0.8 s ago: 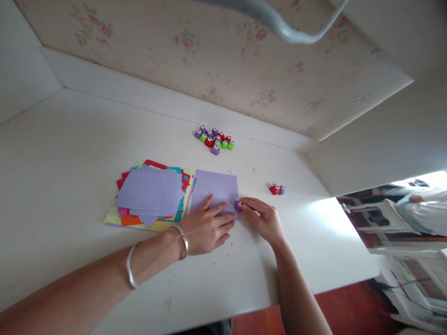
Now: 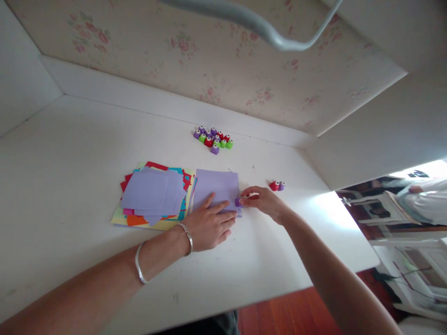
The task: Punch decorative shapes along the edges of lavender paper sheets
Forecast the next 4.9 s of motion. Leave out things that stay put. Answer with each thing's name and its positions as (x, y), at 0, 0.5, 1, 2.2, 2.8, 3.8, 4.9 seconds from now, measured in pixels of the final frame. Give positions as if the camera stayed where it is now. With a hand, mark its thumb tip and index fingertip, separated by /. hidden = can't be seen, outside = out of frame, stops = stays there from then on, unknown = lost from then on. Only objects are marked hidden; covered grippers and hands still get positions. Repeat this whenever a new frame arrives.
purple craft punch: (238, 202) (238, 202) (239, 203) (240, 203) (245, 201) (269, 190) (271, 190)
right hand: (239, 200)/(240, 198) (236, 205)/(247, 205) (236, 206)/(246, 204) (244, 199)/(252, 205) (249, 204)/(243, 198) (271, 196)/(269, 186) (255, 189)/(249, 187)

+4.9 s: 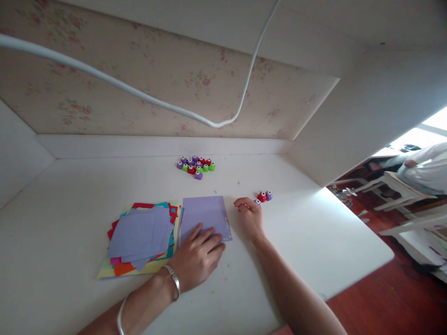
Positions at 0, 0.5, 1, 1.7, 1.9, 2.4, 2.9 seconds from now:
green craft punch: (212, 167) (212, 167) (212, 167) (212, 167) (212, 167) (214, 167) (225, 193)
left hand: (219, 257)/(225, 249) (219, 256)/(226, 248) (219, 255)/(226, 247) (220, 252)/(222, 236) stops
right hand: (241, 207)/(234, 206) (238, 206)/(233, 205) (238, 207)/(232, 207) (231, 205)/(225, 205) (222, 191)/(218, 187) (211, 169)/(211, 166) (228, 194)/(226, 188)

